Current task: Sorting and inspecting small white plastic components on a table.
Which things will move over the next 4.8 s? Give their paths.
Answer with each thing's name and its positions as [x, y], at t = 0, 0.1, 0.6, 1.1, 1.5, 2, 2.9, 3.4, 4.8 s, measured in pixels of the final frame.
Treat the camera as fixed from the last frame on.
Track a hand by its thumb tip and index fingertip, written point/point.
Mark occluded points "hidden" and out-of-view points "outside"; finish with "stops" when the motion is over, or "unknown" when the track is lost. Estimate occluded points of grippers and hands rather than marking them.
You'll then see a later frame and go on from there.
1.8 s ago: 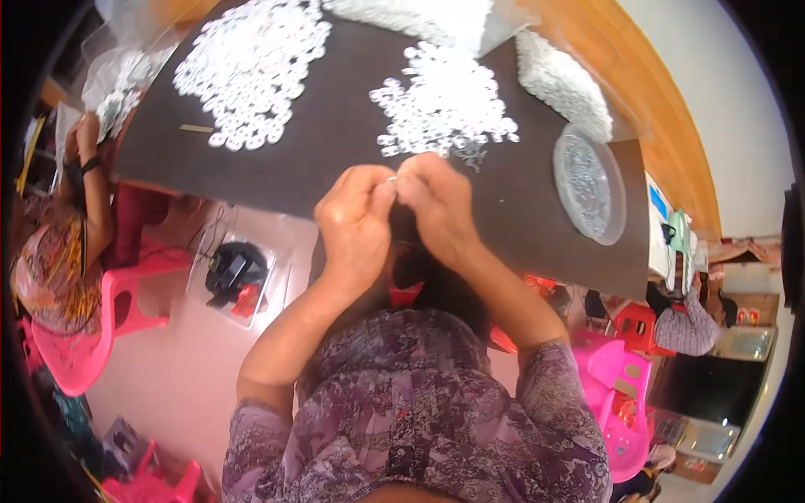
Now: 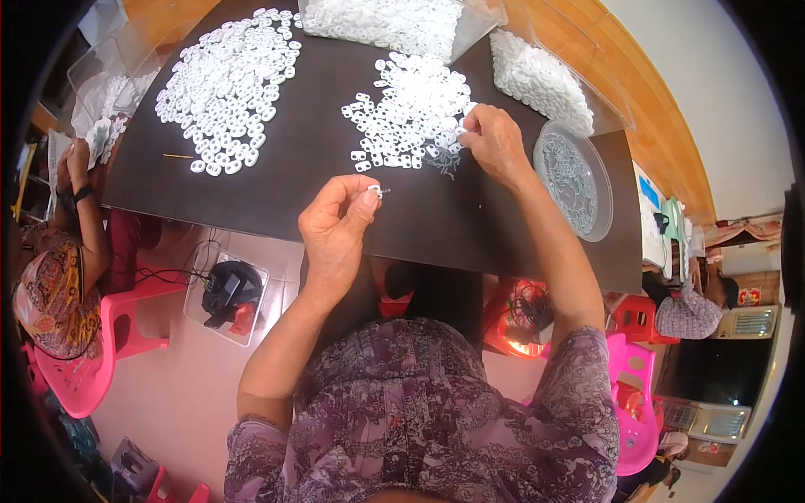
white plastic cord-lock insert: hidden [375, 189] [371, 189] [366, 181] [356, 177] [360, 190] [362, 197] [364, 200] [358, 198]
white oval cord-lock shell: [462, 130] [462, 130] [433, 170] [386, 191] [382, 187] [390, 182] [371, 187] [369, 193] [365, 201]
small metal spring: hidden [386, 191] [382, 188] [376, 179] [363, 174] [373, 188] hidden hidden hidden
right hand: [467, 134]/[471, 127] [468, 136]/[471, 127] [435, 183]/[432, 158] [396, 175]/[385, 183] [387, 190]/[371, 172] [394, 184]/[387, 167] [385, 190]/[377, 178] [384, 194]/[375, 185] [366, 218]/[366, 187]

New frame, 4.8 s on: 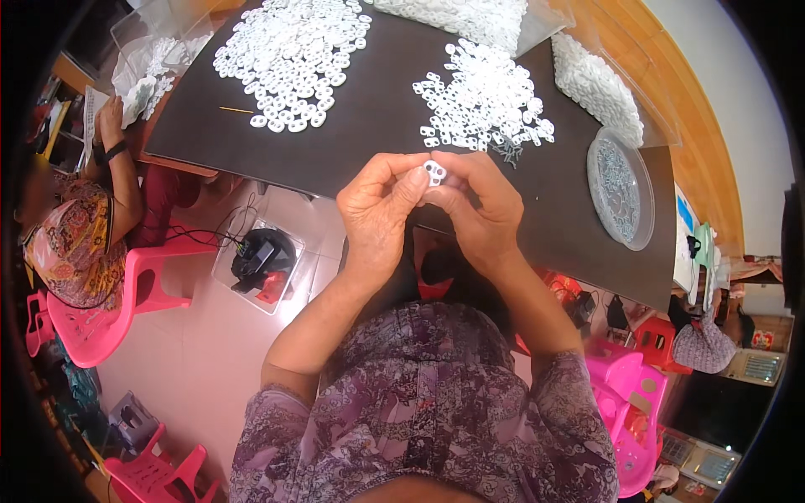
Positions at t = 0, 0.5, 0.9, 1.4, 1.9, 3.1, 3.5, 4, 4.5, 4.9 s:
white oval cord-lock shell: [435, 174] [429, 174] [425, 180] [421, 184] [469, 158] [609, 102] [607, 98] [648, 83] hidden hidden
left hand: [425, 174]/[427, 159] [417, 177]/[421, 163] [413, 179]/[417, 170] [407, 178]/[413, 178] [422, 209]/[432, 187] [490, 430]/[509, 422] [471, 433]/[489, 430] [458, 194]/[458, 190] [473, 173]/[474, 169] [483, 172]/[485, 164]
right hand: [432, 191]/[438, 160] [428, 188]/[436, 161] [422, 190]/[431, 169] [421, 193]/[430, 174] [478, 166]/[482, 149] [615, 108]/[612, 94] [615, 104]/[612, 90] [656, 85]/[659, 77] [545, 149]/[546, 139] [512, 169]/[517, 167]

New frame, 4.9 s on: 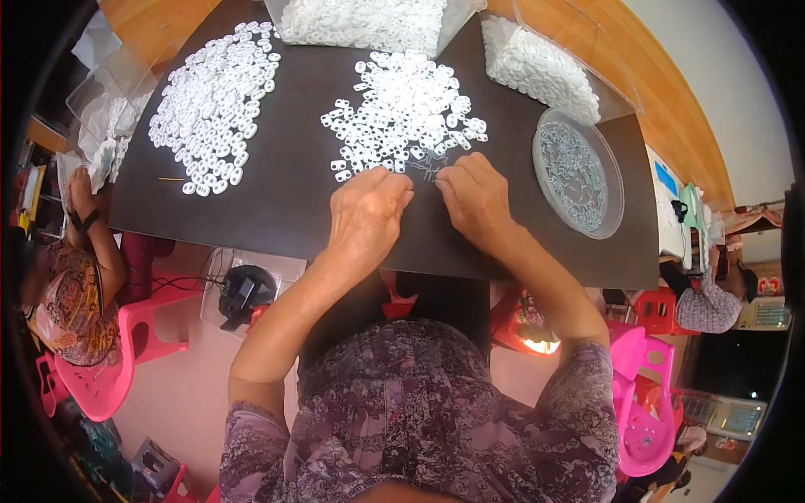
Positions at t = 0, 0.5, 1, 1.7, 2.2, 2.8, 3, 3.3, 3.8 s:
small metal spring: hidden hidden [437, 183] [437, 181] [455, 172] [479, 154] [476, 155] stops
left hand: [406, 194]/[405, 185] [418, 186]/[424, 179] [416, 191]/[427, 185] [428, 184]/[426, 181] [425, 184]/[416, 182] [431, 120]/[431, 115] [434, 116]/[432, 111] [430, 126]/[428, 123] [417, 195]/[418, 187]
right hand: [443, 181]/[446, 178] [453, 179]/[456, 175] [448, 182]/[452, 182] [444, 188]/[442, 185] [463, 176]/[464, 172] [486, 157]/[485, 154] [483, 158]/[482, 156] stops

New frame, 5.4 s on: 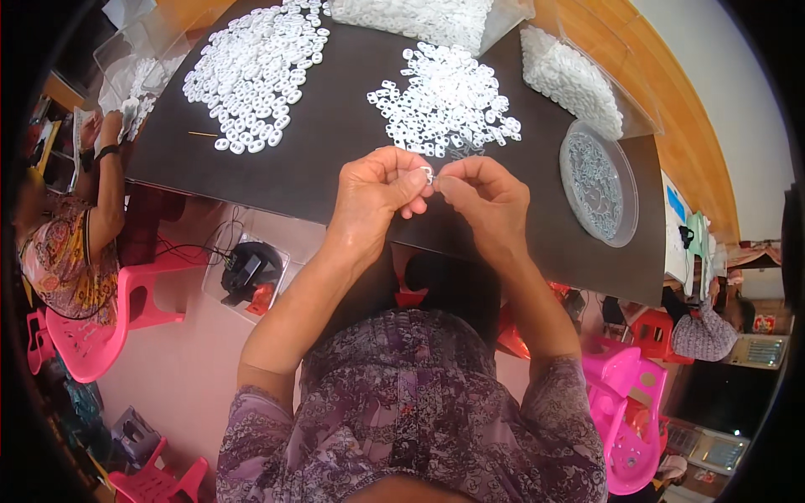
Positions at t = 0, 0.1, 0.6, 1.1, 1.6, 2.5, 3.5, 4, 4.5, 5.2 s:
small metal spring: [434, 179] [431, 179] [424, 183] [421, 184] [419, 186] hidden [415, 177] [416, 182] [409, 183] hidden
white plastic cord-lock insert: [428, 174] [424, 176] [418, 178] [412, 180] [411, 181] [410, 175] [405, 175] [406, 184] [402, 185] [398, 183]
white oval cord-lock shell: hidden hidden hidden hidden hidden hidden [444, 179] [428, 177] [417, 177] [406, 178]
left hand: [424, 171]/[427, 173] [422, 172]/[425, 175] [415, 174]/[419, 179] [409, 177]/[413, 183] [407, 179]/[412, 183] [409, 178]/[413, 183] [402, 172]/[406, 174] [405, 183]/[410, 177] [402, 184]/[406, 177] [402, 186]/[406, 163]
right hand: [445, 182]/[445, 174] [440, 183]/[440, 175] [435, 183]/[434, 176] [430, 184]/[428, 178] [427, 185]/[425, 180] [423, 180]/[423, 182] [447, 182]/[456, 182] [436, 180]/[432, 168] [428, 179]/[426, 167] [418, 183]/[412, 170]

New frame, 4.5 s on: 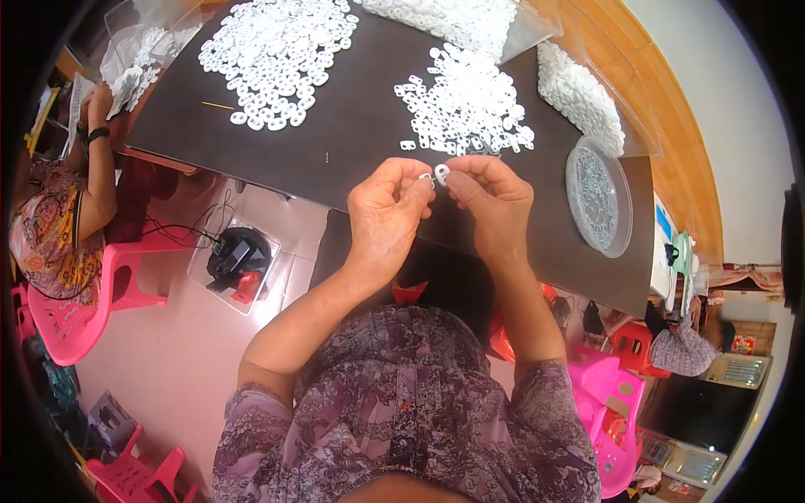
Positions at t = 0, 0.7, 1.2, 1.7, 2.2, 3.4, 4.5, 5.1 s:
white oval cord-lock shell: [441, 174] [431, 174] [433, 174] [431, 175] [431, 176] [420, 185] [420, 187] [414, 185]
left hand: [428, 179]/[431, 173] [428, 181]/[432, 159] [425, 172]/[432, 157] [424, 178]/[431, 156] [423, 179]/[428, 161] [407, 180]/[412, 166] [408, 192]/[416, 167] [400, 187]/[405, 169]
right hand: [452, 177]/[451, 165] [443, 180]/[438, 166] [434, 189]/[441, 164] [434, 190]/[437, 164] [432, 193]/[436, 166] [408, 196]/[431, 169] [415, 200]/[427, 172] [408, 194]/[419, 167]

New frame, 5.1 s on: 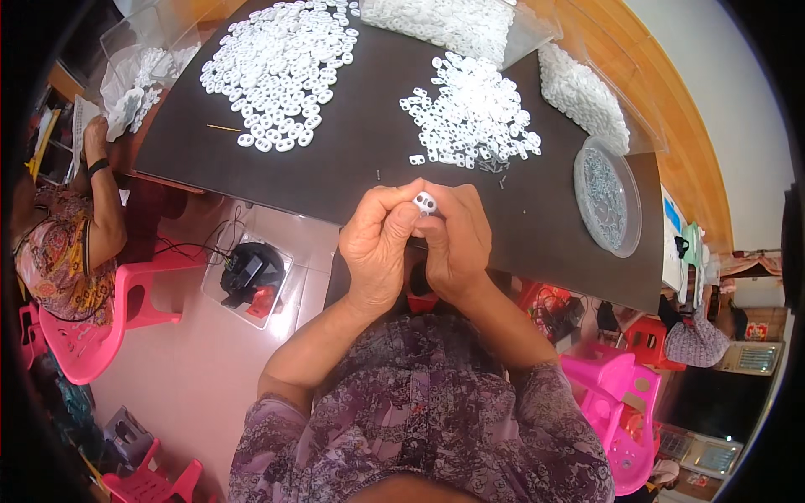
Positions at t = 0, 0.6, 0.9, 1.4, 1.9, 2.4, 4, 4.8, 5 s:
small metal spring: [379, 174] [379, 174] [379, 174] [379, 174] [379, 174] [379, 174] [428, 209] [458, 196] [453, 189]
left hand: [412, 205]/[416, 186] [408, 212]/[414, 196] [411, 213]/[417, 202] [420, 198]/[427, 196] [410, 214]/[416, 206] [411, 212]/[410, 209] [431, 193]/[421, 156] [410, 157]/[416, 151] [410, 171]/[414, 162]
right hand: [420, 212]/[429, 184] [414, 217]/[427, 192] [423, 213]/[427, 194] [425, 201]/[436, 190] [421, 217]/[432, 202] [420, 214]/[427, 205] [438, 209]/[438, 201] [465, 204]/[466, 201] [461, 198]/[460, 195]

